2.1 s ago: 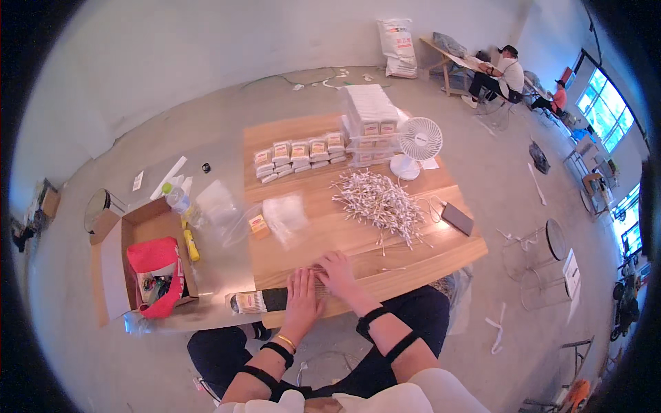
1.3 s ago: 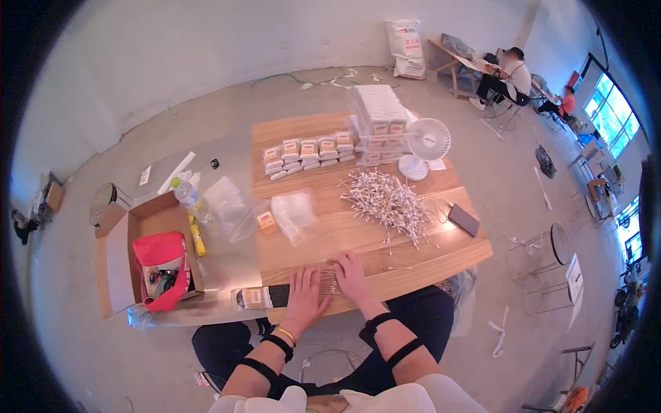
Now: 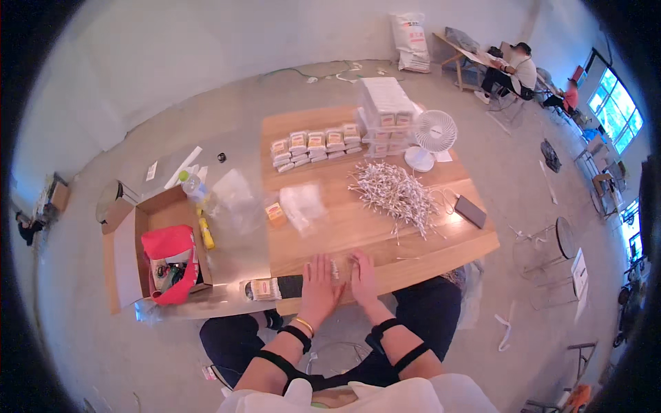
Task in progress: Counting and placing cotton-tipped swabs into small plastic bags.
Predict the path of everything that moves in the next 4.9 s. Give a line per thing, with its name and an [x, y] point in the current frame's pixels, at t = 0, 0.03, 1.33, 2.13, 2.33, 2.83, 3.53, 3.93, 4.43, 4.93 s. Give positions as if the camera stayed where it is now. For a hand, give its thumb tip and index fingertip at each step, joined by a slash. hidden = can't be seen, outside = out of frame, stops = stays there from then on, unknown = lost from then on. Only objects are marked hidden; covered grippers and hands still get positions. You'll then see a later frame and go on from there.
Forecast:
bunch of cotton swabs: [341, 269] [341, 270] [321, 273] [321, 272] [320, 273] [320, 273] [320, 273] [321, 274] [322, 273] [288, 287]
left hand: [342, 283]/[325, 258] [343, 283]/[325, 258] [322, 304]/[310, 278] [324, 303]/[310, 278] [325, 297]/[309, 275] [328, 293]/[309, 270] [327, 290]/[308, 269] [329, 289]/[310, 265] [297, 279]/[279, 261] [251, 273]/[263, 284]
right hand: [351, 267]/[349, 255] [354, 267]/[351, 255] [321, 287]/[329, 257] [321, 287]/[330, 256] [321, 286]/[329, 256] [321, 287]/[329, 257] [321, 288]/[329, 257] [322, 287]/[328, 257] [323, 286]/[329, 258] [293, 298]/[297, 271]

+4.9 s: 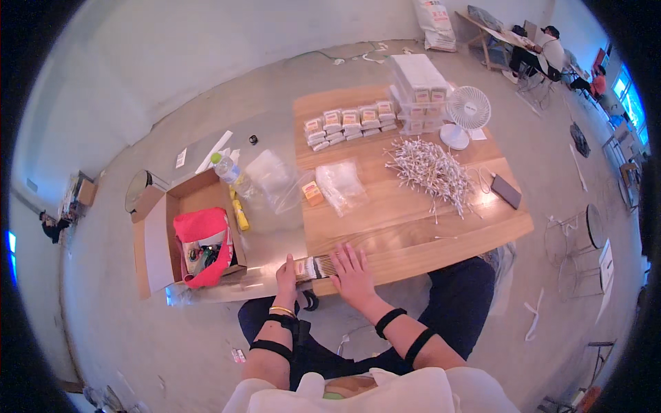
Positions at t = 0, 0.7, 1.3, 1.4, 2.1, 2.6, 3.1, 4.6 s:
small labeled plastic bag of cotton swabs: [303, 269] [301, 268] [297, 269] [297, 265] [283, 269] [272, 270] [330, 345] [369, 354]
left hand: [288, 253]/[300, 264] [286, 252]/[290, 264] [301, 262]/[303, 261] [304, 260]/[305, 258] [293, 263]/[299, 260] [265, 272]/[275, 260] [346, 298]/[345, 287] [346, 292]/[348, 285]
right hand: [330, 278]/[335, 249] [305, 288]/[317, 254] [314, 269]/[314, 257] [310, 267]/[308, 258] [305, 280]/[297, 272] [296, 262]/[300, 258] [349, 299]/[344, 292] [377, 291]/[373, 281]

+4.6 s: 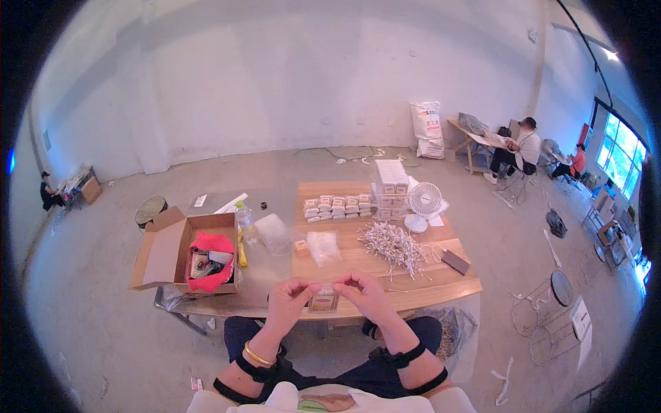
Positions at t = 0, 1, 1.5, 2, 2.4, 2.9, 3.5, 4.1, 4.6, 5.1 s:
small labeled plastic bag of cotton swabs: [323, 297] [325, 296] [325, 295] [331, 305] [330, 312] [330, 311] [337, 302] [304, 226] [305, 204] [312, 202]
left hand: [315, 287]/[316, 286] [322, 289]/[321, 285] [321, 292]/[316, 292] [327, 300]/[322, 302] [327, 307]/[321, 308] [329, 307]/[324, 309] [340, 312]/[337, 312] [300, 238]/[300, 244] [301, 212]/[299, 216] [306, 213]/[300, 211]
right hand: [335, 288]/[333, 284] [332, 286]/[334, 283] [332, 291]/[337, 288] [337, 301]/[340, 304] [334, 309]/[339, 310] [333, 309]/[340, 305] [341, 292]/[343, 292] [356, 294]/[358, 294] [351, 302]/[354, 300] [352, 301]/[354, 299]

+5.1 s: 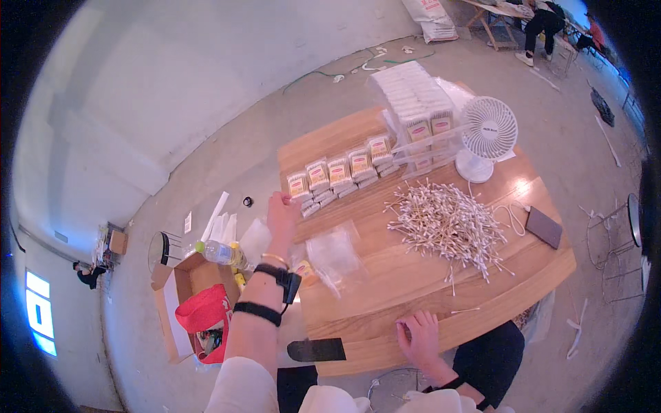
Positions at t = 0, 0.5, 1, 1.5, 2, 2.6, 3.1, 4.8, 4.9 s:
small empty clear plastic bag: hidden hidden [338, 292] [353, 346] [359, 385] outside outside [293, 347] [293, 348]
left hand: [301, 199]/[291, 198] [345, 275]/[338, 266] [350, 281]/[341, 278] [344, 337]/[343, 337] [358, 374]/[353, 370] [349, 393]/[336, 382] outside/[326, 397] [314, 346]/[298, 326] [314, 347]/[298, 326]
right hand: [400, 326]/[403, 323] [400, 322]/[404, 320] [399, 316]/[403, 312] [367, 332]/[367, 333] [359, 371]/[363, 365] [363, 380]/[371, 378] [349, 395]/[355, 392] [365, 371]/[367, 369] [365, 370]/[367, 369]

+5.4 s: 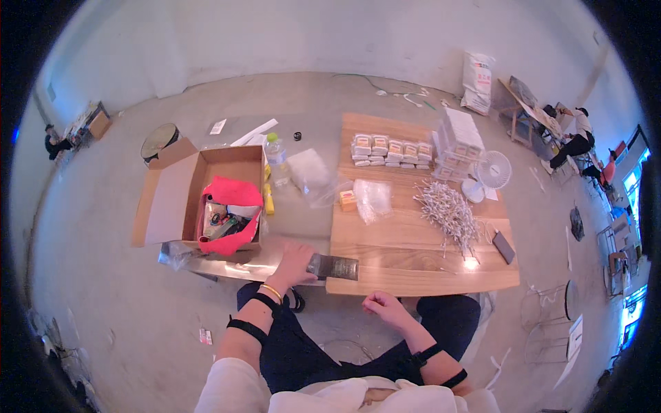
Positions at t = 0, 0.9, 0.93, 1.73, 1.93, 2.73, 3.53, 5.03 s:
bunch of cotton swabs: hidden hidden hidden [399, 258] [400, 261] [408, 248] [399, 259] [394, 263]
left hand: [313, 279]/[315, 252] [358, 294]/[364, 272] [363, 297]/[370, 275] [398, 288]/[403, 264] [396, 290]/[400, 263] [395, 289]/[400, 266] [393, 277]/[393, 247] [387, 273]/[392, 248]
right hand: [363, 303]/[362, 306] [418, 260]/[422, 259] [417, 255]/[422, 254] [409, 256]/[412, 256] [420, 243]/[425, 239] [407, 252]/[417, 238] [398, 265]/[402, 251] [406, 253]/[408, 252]

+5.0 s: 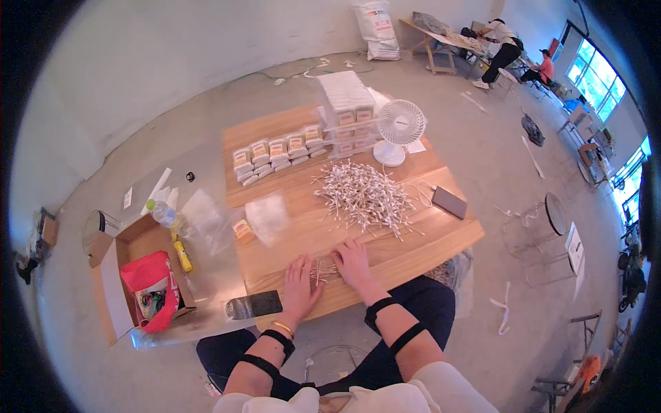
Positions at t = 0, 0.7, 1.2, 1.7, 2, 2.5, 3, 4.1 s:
bunch of cotton swabs: [323, 272] [310, 273] [316, 271] [320, 271] [313, 275] [324, 272] [322, 270] [318, 273]
right hand: [334, 256]/[335, 252] [317, 269]/[321, 263] [322, 265]/[324, 261] [330, 259]/[326, 255] [314, 254]/[311, 250] [321, 251]/[324, 246] [328, 248]/[330, 241] [338, 253]/[334, 247]

